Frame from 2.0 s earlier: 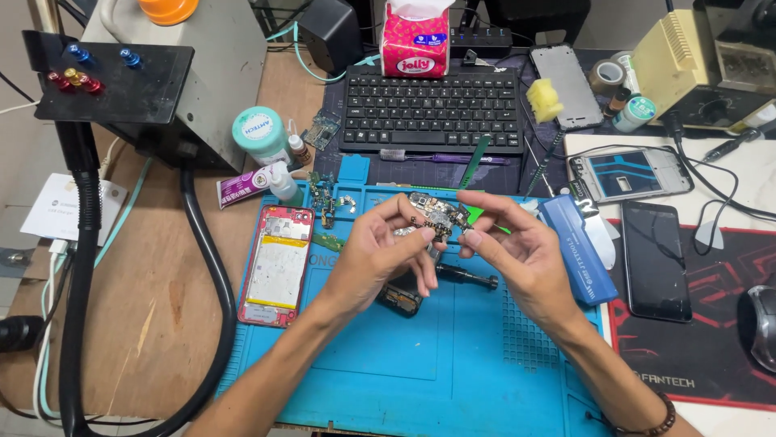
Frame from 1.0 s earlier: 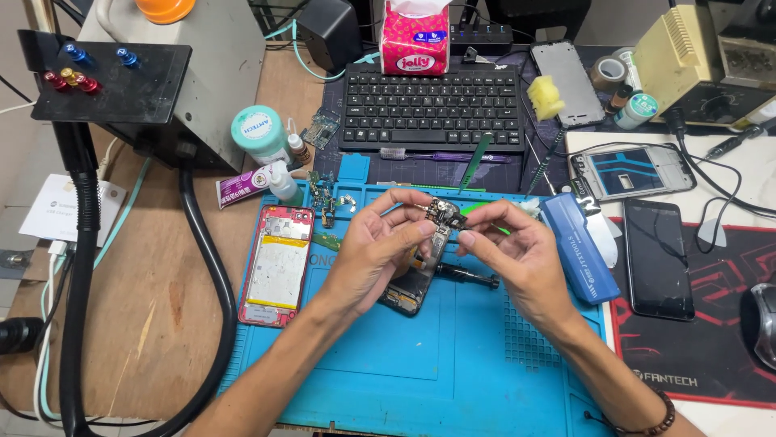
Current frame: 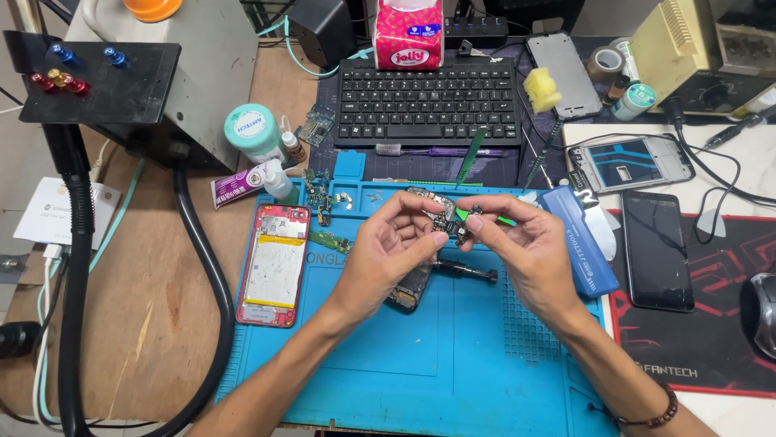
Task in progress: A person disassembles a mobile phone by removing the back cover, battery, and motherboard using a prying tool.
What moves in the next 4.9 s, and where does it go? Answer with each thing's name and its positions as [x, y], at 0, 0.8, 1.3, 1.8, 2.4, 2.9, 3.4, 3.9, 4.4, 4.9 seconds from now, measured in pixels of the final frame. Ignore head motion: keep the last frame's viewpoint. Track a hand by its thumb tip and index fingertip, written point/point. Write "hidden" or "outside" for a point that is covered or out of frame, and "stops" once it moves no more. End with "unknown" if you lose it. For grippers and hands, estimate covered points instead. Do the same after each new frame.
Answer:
left hand: [444, 237]/[442, 207] [444, 239]/[442, 209] [446, 240]/[446, 209] [449, 244]/[448, 211] [433, 222]/[432, 208] [434, 224]/[432, 219] [436, 224]/[434, 220] [436, 224]/[431, 220] [435, 225]/[429, 221] [427, 221]/[422, 220]
right hand: [470, 221]/[462, 197] [469, 221]/[463, 197] [471, 220]/[462, 197] [472, 219]/[462, 198] [474, 215]/[470, 201] [476, 210]/[471, 208] [470, 208]/[461, 205] [470, 211]/[459, 202] [475, 205]/[465, 196] [468, 224]/[466, 208]

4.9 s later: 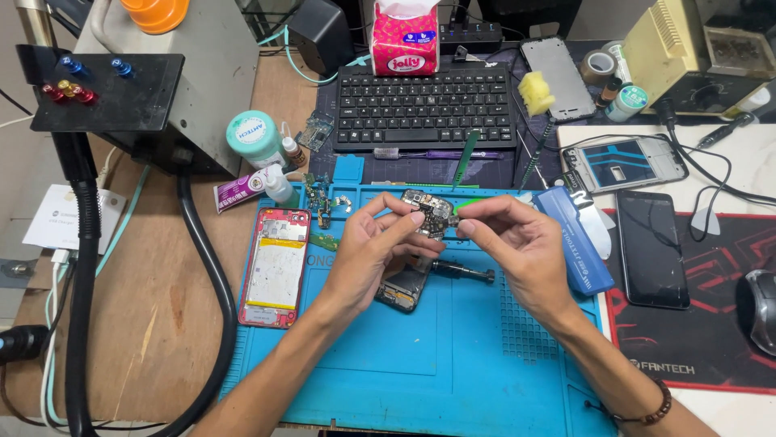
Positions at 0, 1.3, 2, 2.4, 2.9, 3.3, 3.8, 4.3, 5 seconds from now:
left hand: [423, 222]/[419, 221] [426, 232]/[426, 223] [428, 233]/[428, 224] [429, 229]/[429, 222] [427, 227]/[428, 219] [425, 224]/[427, 218] [422, 222]/[428, 216] [421, 220]/[427, 215] [381, 194]/[383, 194]
right hand: [463, 224]/[461, 209] [465, 228]/[465, 213] [465, 231]/[465, 214] [472, 216]/[472, 205] [472, 216]/[471, 202] [471, 219]/[470, 207] [473, 218]/[472, 205] [475, 215]/[473, 204] [457, 220]/[456, 210]

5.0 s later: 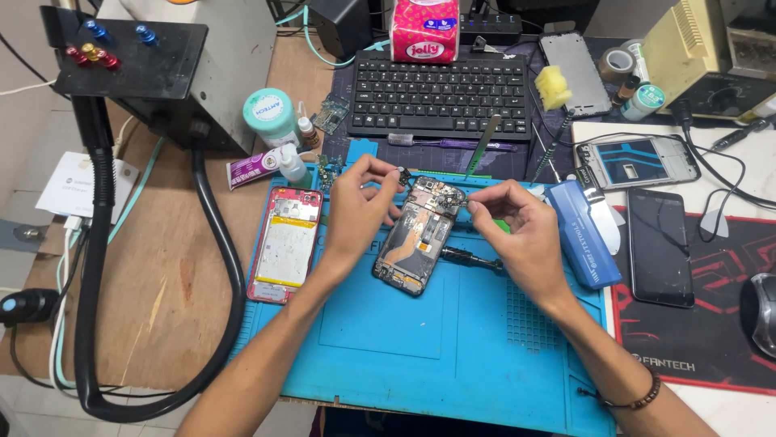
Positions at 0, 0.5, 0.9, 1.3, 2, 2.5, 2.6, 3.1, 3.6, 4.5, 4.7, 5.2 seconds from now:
small phone circuit board: [449, 200] [442, 206] [439, 210] [440, 210] [440, 210] [441, 211] [441, 208] [444, 206] [438, 209] [418, 202] [396, 178] [388, 158]
tiny black camera module: [404, 176] [392, 169] hidden hidden hidden hidden hidden hidden [346, 163] hidden hidden hidden
left hand: [396, 177]/[398, 178] [382, 167]/[388, 165] [390, 165]/[395, 165] [392, 163]/[401, 163] [384, 165]/[406, 154] [391, 170]/[416, 163] [393, 170]/[419, 164] [371, 158]/[407, 141] [342, 174]/[346, 163] [351, 166]/[368, 151] [349, 165]/[368, 149] [355, 171]/[375, 154]
right hand: [470, 206]/[470, 196] [460, 214]/[456, 204] [455, 219]/[451, 207] [458, 216]/[454, 205] [457, 217]/[451, 205] [457, 218]/[451, 206] [458, 217]/[453, 205] [463, 215]/[456, 204] [457, 218]/[448, 207] [437, 211]/[428, 205] [405, 185]/[397, 181] [405, 172]/[389, 160]

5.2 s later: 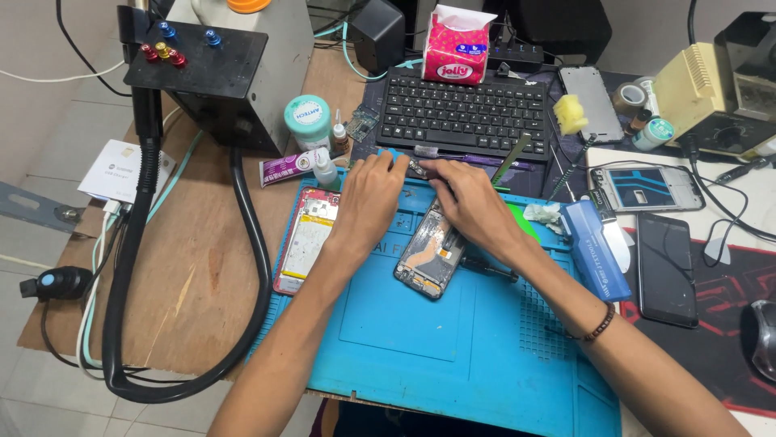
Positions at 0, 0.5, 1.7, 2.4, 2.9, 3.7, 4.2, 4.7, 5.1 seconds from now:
opened black phone with orange flex cable: [434, 245] [434, 245] [443, 246] [440, 245] [439, 240] [464, 217] [469, 209] [445, 191] [445, 191]
left hand: [383, 177]/[404, 163] [400, 184]/[414, 172] [457, 201]/[451, 205] [442, 201]/[447, 192] [446, 206]/[448, 180] [456, 185]/[451, 167] [480, 215]/[460, 161] [457, 194]/[438, 157] [456, 191]/[435, 153]
right hand: [433, 181]/[418, 169] [466, 221]/[455, 212] [486, 234]/[475, 226] [483, 231]/[473, 220] [483, 229]/[473, 214] [495, 236]/[489, 200] [500, 229]/[496, 191] [501, 230]/[492, 207] [497, 233]/[490, 212]

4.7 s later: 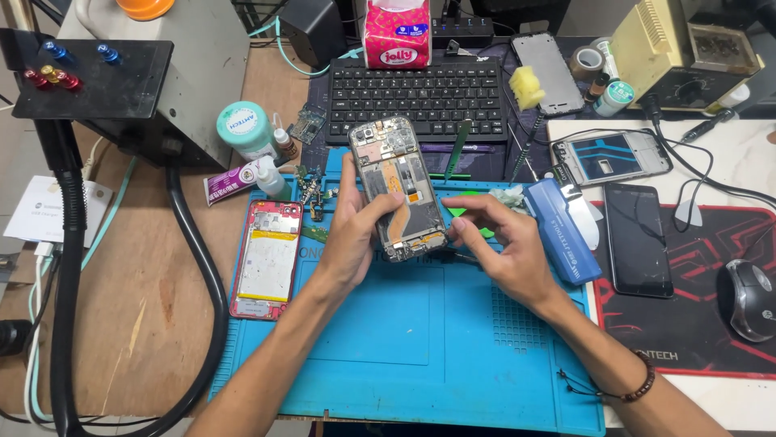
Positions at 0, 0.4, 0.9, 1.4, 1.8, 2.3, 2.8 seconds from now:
opened black phone with orange flex cable: [398, 188] [396, 188] [396, 190] [401, 192] [401, 192] [390, 199] [388, 219]
left hand: [403, 193]/[381, 154] [401, 190]/[376, 151] [404, 192]/[378, 152] [411, 196]/[383, 157] [409, 195]/[382, 156] [391, 187]/[349, 162] [387, 196]/[361, 174]
right hand: [457, 224]/[445, 200] [453, 228]/[442, 207] [455, 228]/[444, 211] [425, 269]/[420, 252] [426, 267]/[421, 251] [459, 254]/[461, 260] [480, 245]/[483, 259]

